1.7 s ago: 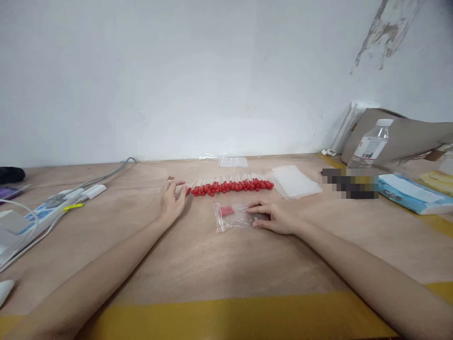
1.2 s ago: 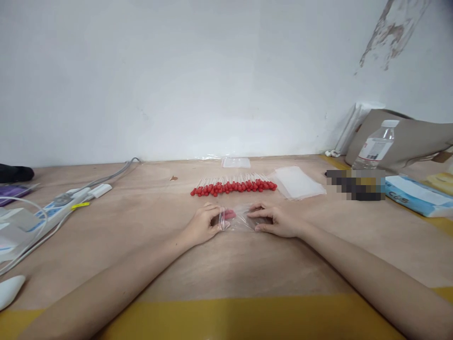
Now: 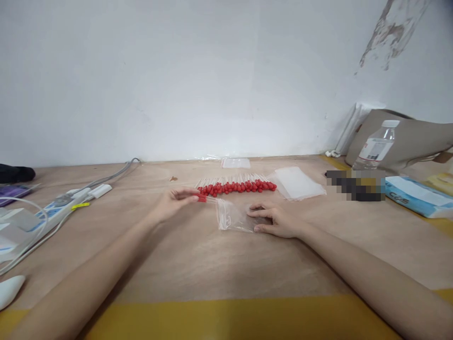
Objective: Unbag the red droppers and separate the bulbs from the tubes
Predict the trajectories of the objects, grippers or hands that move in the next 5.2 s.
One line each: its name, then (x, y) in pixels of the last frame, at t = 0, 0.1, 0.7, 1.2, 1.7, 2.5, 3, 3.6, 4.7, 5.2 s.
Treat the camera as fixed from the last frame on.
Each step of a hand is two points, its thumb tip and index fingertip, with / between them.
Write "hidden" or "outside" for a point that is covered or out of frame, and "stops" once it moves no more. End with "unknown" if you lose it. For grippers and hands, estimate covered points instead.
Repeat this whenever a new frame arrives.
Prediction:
clear zip bag: (236, 216) (237, 211) (236, 215) (236, 220) (237, 220) (237, 218) (291, 181) stops
red-bulb dropper: (204, 200) (186, 185) (193, 188) (192, 188) (186, 187) (186, 187) (186, 187) (186, 187) (226, 209) (226, 212)
red-bulb dropper: (203, 196) (185, 181) (185, 186) (185, 190) (179, 188) (179, 188) (179, 188) (183, 186) (192, 190) (192, 190)
left hand: (200, 199)/(199, 194) (185, 184)/(182, 181) (194, 189)/(198, 186) (193, 188)/(194, 183) (230, 232)/(235, 209) (217, 207)/(220, 191) (176, 186)/(177, 183) (182, 189)/(184, 186) (231, 213)/(234, 206) (228, 213)/(223, 217)

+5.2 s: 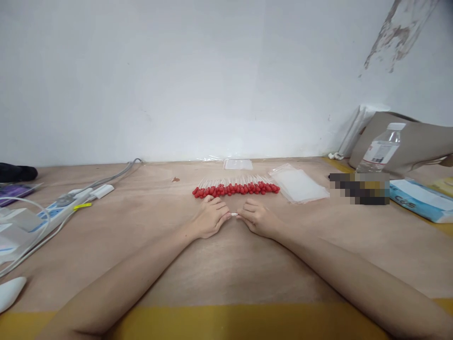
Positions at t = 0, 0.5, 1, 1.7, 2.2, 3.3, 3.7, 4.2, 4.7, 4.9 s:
red-bulb dropper: (231, 214) (227, 218) (184, 188) hidden hidden (186, 192) stops
red-bulb dropper: (195, 192) (195, 192) (195, 192) (195, 192) (195, 190) (231, 211) (230, 214) (227, 219) (188, 194) (177, 188)
left hand: (231, 215)/(226, 219) (222, 217)/(218, 224) (186, 188)/(186, 182) (188, 187)/(189, 185) (197, 187)/(193, 189) (232, 214)/(234, 208) (231, 216)/(228, 218) (229, 220)/(226, 224) (191, 191)/(196, 189) (177, 188)/(181, 181)
right hand: (239, 216)/(239, 219) (246, 218)/(237, 220) (247, 205)/(242, 204) (233, 213)/(235, 206) (238, 203)/(238, 201) (238, 214)/(233, 210) (240, 217)/(234, 215) (243, 221)/(233, 220) (255, 202)/(246, 196) (250, 202)/(243, 201)

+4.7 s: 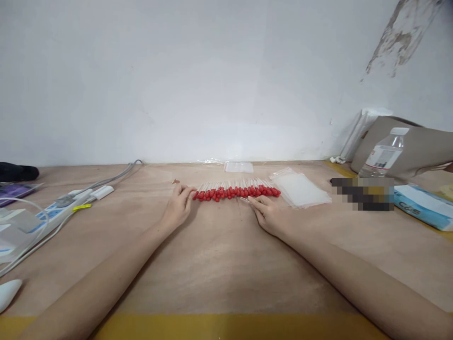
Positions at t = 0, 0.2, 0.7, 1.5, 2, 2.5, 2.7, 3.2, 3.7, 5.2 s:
red-bulb dropper: (188, 197) (178, 190) hidden hidden (189, 196) stops
red-bulb dropper: hidden (193, 196) (193, 196) (193, 189) (227, 211) (230, 216) (231, 219) (231, 224) (229, 226) (184, 185)
left hand: (192, 194)/(196, 192) (177, 191)/(181, 183) (188, 190)/(190, 192) (190, 189)/(189, 190) (220, 213)/(221, 212) (233, 222)/(235, 214) (233, 219)/(233, 219) (229, 222)/(227, 230) (228, 225)/(225, 235) (183, 187)/(188, 184)
right hand: (255, 206)/(246, 200) (251, 206)/(244, 205) (238, 212)/(238, 211) (242, 212)/(241, 211) (240, 218)/(237, 206) (239, 219)/(235, 215) (239, 219)/(236, 219) (241, 225)/(235, 225) (243, 225)/(237, 228) (256, 204)/(250, 200)

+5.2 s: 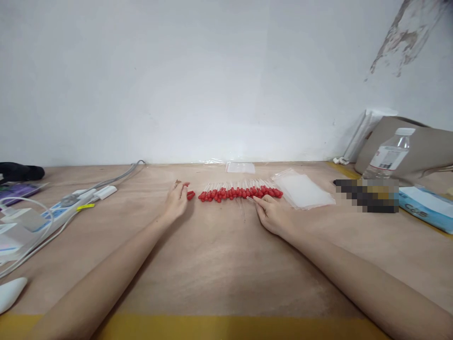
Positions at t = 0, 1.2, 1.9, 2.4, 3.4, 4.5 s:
red-bulb dropper: hidden (201, 196) (200, 190) (199, 185) (232, 214) hidden
left hand: (185, 187)/(190, 184) (185, 188)/(185, 190) (200, 195)/(196, 193) (195, 188)/(194, 189) (235, 219)/(239, 206) (198, 190)/(201, 192)
right hand: (258, 204)/(252, 201) (239, 216)/(238, 208) (242, 215)/(241, 209) (244, 213)/(242, 200) (241, 217)/(235, 210) (255, 204)/(251, 197)

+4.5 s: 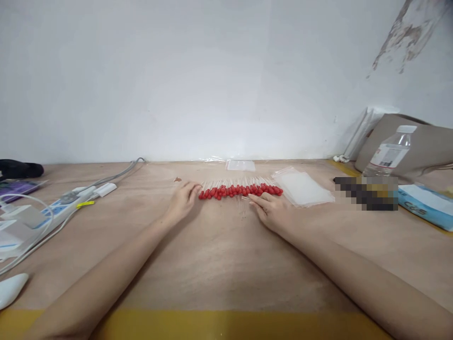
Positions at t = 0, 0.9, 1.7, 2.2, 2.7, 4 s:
red-bulb dropper: (202, 195) (195, 194) (225, 207) (229, 214) (232, 217) (191, 190)
left hand: (198, 188)/(201, 190) (198, 196)/(193, 194) (218, 210)/(221, 208) (227, 219)/(231, 209) (234, 217)/(237, 215) (193, 191)/(195, 183)
right hand: (255, 202)/(251, 195) (246, 211)/(245, 208) (247, 213)/(247, 192) (244, 217)/(238, 213) (241, 219)/(233, 214) (262, 205)/(256, 201)

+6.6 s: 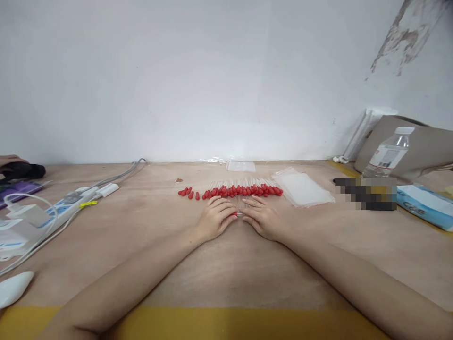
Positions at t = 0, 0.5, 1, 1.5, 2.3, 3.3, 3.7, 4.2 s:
red-bulb dropper: (234, 214) (235, 217) (231, 220) (190, 189) hidden (193, 195) stops
red-bulb dropper: (205, 195) (205, 195) (205, 195) (205, 195) (203, 195) (231, 212) (232, 214) (234, 216)
left hand: (236, 217)/(239, 213) (235, 217)/(234, 218) (231, 220)/(227, 225) (190, 192)/(192, 185) (207, 198)/(204, 195) (222, 212)/(226, 211) (233, 220)/(237, 205) (237, 217)/(238, 214)
right hand: (245, 218)/(239, 209) (243, 219)/(239, 219) (249, 220)/(242, 220) (262, 203)/(254, 199) (248, 211)/(249, 211) (248, 217)/(241, 204) (246, 217)/(239, 212) (243, 219)/(237, 217)

